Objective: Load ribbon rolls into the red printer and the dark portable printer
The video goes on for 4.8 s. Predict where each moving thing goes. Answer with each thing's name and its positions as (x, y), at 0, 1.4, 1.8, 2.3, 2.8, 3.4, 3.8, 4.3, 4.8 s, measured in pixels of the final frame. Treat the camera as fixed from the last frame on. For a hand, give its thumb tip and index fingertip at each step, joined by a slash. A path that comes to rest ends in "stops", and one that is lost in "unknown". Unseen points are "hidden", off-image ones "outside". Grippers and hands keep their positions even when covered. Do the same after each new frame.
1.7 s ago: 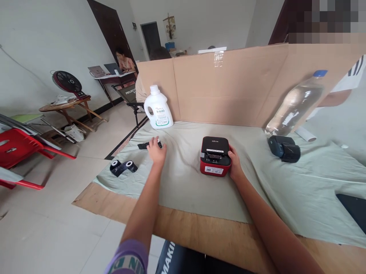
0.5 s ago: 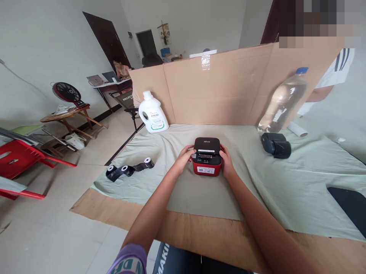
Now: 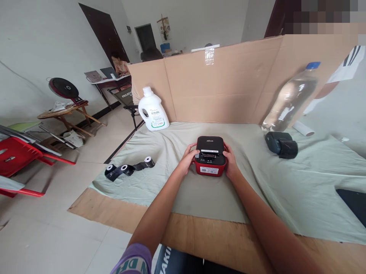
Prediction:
red printer with black lid: (210, 156) (210, 157) (211, 157) (159, 131) (157, 135) stops
dark portable printer: (281, 145) (281, 145) (281, 145) (281, 145) (281, 145) (281, 145) (281, 145) (280, 141) (237, 144)
black ribbon roll with white core: (149, 161) (149, 161) (149, 161) (149, 161) (149, 161) (148, 162) (147, 163) (142, 165) (139, 165)
left hand: (199, 151)/(198, 145) (198, 150)/(198, 146) (202, 156)/(201, 147) (152, 130)/(155, 123) (149, 134)/(152, 129) (153, 160)/(156, 155) (152, 164)/(148, 159) (147, 163)/(143, 162) (145, 165)/(136, 160)
right hand: (222, 151)/(221, 142) (223, 151)/(221, 141) (214, 172)/(220, 153) (157, 140)/(168, 123) (157, 142)/(164, 129) (262, 156)/(262, 153) (289, 153)/(299, 154) (268, 147)/(299, 139) (230, 152)/(250, 137)

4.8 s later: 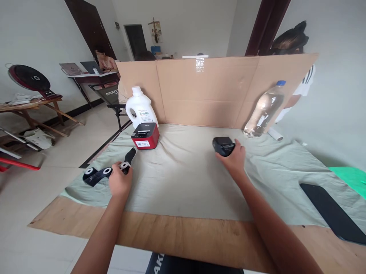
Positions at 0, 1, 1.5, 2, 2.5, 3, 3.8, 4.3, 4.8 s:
dark portable printer: (224, 146) (203, 162) (204, 163) (204, 163) (203, 162) (203, 162) (203, 162) stops
left hand: (132, 167)/(121, 163) (131, 164)/(125, 158) (193, 155)/(194, 152) (193, 160)/(195, 155) (192, 160)/(196, 158) (191, 162)/(195, 159) (192, 163)/(196, 160) (197, 160)/(196, 152) (197, 160)/(196, 151)
right hand: (218, 153)/(235, 140) (211, 158)/(219, 154) (216, 161)/(217, 158) (217, 161)/(216, 161) (213, 159)/(210, 155) (212, 158)/(214, 153) (212, 158)/(213, 153) (216, 159)/(214, 153) (210, 146)/(206, 143)

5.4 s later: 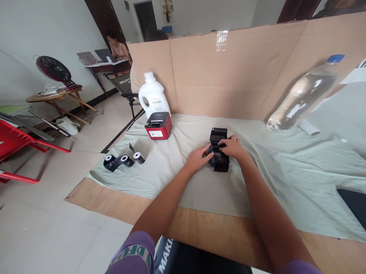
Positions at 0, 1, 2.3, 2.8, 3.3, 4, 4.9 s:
black ribbon roll with white core: (139, 158) (139, 158) (139, 158) (141, 151) (218, 140) (217, 146) (219, 148)
black ribbon roll with long tail: (218, 149) (163, 142) (152, 140) (154, 146) stops
right hand: (220, 149)/(218, 145) (164, 147)/(162, 137) (138, 151)/(142, 146) (140, 154)/(138, 146) (218, 142)/(214, 137) (219, 145)/(213, 142) (220, 141)/(220, 139)

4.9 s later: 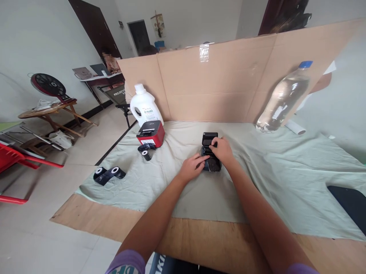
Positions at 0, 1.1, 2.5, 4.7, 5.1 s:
red printer with black lid: (151, 135) (151, 135) (151, 135) (211, 142) (206, 150)
dark portable printer: (211, 155) (211, 159) (262, 140) (273, 143) (273, 143)
left hand: (203, 162)/(209, 157) (204, 164)/(209, 164) (261, 156)/(254, 129) (198, 144)/(198, 136) (194, 152)/(196, 149)
right hand: (212, 146)/(211, 144) (212, 153)/(209, 147) (268, 133)/(263, 132) (205, 155)/(225, 134) (204, 161)/(221, 142)

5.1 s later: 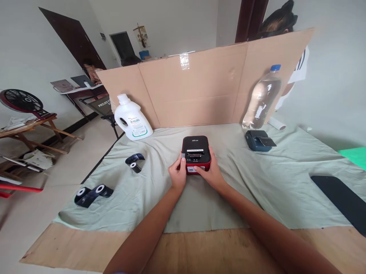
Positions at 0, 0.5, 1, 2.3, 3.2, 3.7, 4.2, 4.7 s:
red printer with black lid: (196, 155) (197, 155) (197, 155) (196, 156) (193, 156) (191, 157) (190, 157) (186, 157)
slim black ribbon roll: hidden hidden hidden (195, 145) (195, 150) (172, 154) (143, 158) (124, 175)
left hand: (183, 158)/(186, 155) (185, 158)/(184, 152) (184, 159)/(184, 153) (182, 157)/(184, 158) (183, 156)/(182, 147) stops
right hand: (195, 166)/(209, 145) (196, 167)/(212, 145) (196, 167)/(212, 144) (197, 166)/(209, 146) (198, 148)/(193, 148) (195, 153)/(194, 153) (139, 158)/(141, 152) (120, 178)/(124, 170)

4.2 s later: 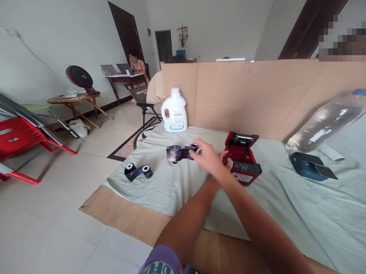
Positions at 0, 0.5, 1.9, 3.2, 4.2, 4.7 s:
black ribbon roll with long tail: (175, 157) (175, 157) (220, 153) (240, 153) hidden hidden
slim black ribbon roll: (196, 152) (166, 162) stops
left hand: (231, 161)/(229, 153) (231, 161)/(230, 152) (231, 160)/(232, 161) (238, 172)/(244, 166) (237, 172)/(236, 160) (234, 168)/(234, 158)
right hand: (192, 151)/(193, 146) (162, 164)/(166, 158) (219, 154)/(216, 148) (251, 144)/(250, 147) (257, 158)/(249, 149) (255, 160)/(250, 150)

